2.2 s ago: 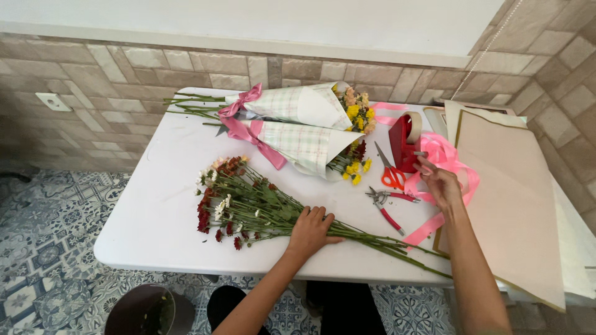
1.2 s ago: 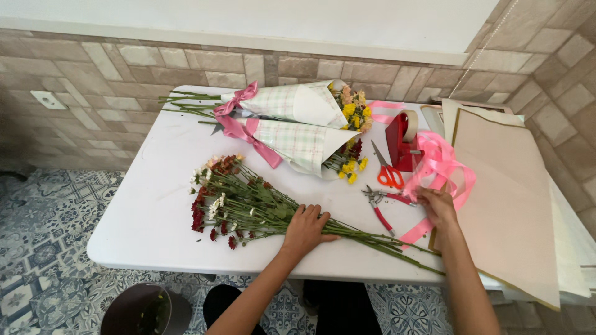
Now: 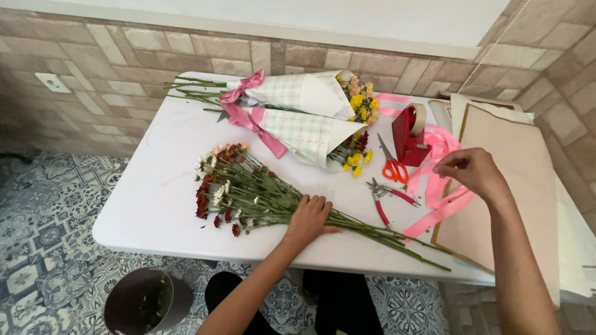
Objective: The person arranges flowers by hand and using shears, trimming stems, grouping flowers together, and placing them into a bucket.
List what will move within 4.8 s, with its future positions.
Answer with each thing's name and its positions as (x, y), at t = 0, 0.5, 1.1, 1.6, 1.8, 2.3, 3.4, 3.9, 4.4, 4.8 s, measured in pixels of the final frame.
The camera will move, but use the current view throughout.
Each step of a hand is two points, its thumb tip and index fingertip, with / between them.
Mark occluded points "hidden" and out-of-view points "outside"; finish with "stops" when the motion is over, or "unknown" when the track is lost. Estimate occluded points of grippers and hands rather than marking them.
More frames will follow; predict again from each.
unwrapped bunch of red and white flowers: (275, 198) (275, 193) (275, 192) (273, 192) (272, 191) (273, 191) (270, 190) stops
left hand: (343, 230)/(327, 206) (334, 228)/(329, 204) (334, 215)/(329, 201) (336, 212)/(337, 196) (337, 216)/(337, 195) (338, 220)/(336, 199) (352, 224)/(329, 203) (350, 221)/(326, 205) (352, 218)/(318, 210) (350, 220)/(325, 202)
right hand: (437, 171)/(437, 171) (372, 203)/(376, 201) (361, 209)/(360, 205) (357, 211)/(359, 203) (354, 212)/(356, 200) (356, 214)/(358, 199) (351, 210)/(354, 193) (347, 192)/(347, 194) (397, 232)/(391, 239) (345, 209)/(360, 182)

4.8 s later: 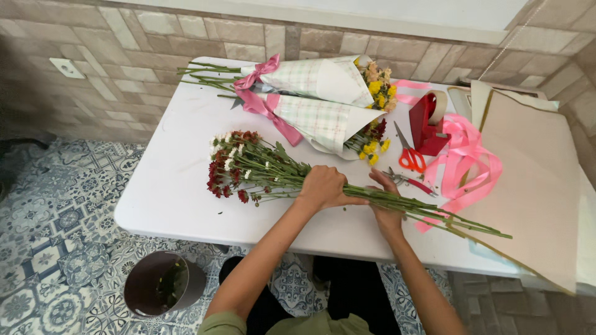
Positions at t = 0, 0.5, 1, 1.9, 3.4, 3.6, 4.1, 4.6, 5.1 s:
unwrapped bunch of red and white flowers: (284, 173) (286, 173) (288, 173) (287, 177) (279, 178) (262, 178) (260, 172) (258, 174) (258, 179)
left hand: (366, 208)/(340, 189) (366, 205)/(342, 186) (361, 202)/(346, 183) (357, 202)/(341, 191) (290, 183)/(289, 176) (273, 178)/(270, 175) (264, 172)/(265, 182) (304, 197)/(300, 179) (324, 198)/(317, 181)
right hand: (361, 196)/(376, 169) (361, 194)/(362, 190) (361, 205)/(360, 204) (360, 221)/(362, 181) (346, 216)/(345, 202) (329, 207)/(327, 196) (322, 195)/(321, 187) (320, 195)/(319, 186) (352, 199)/(354, 182)

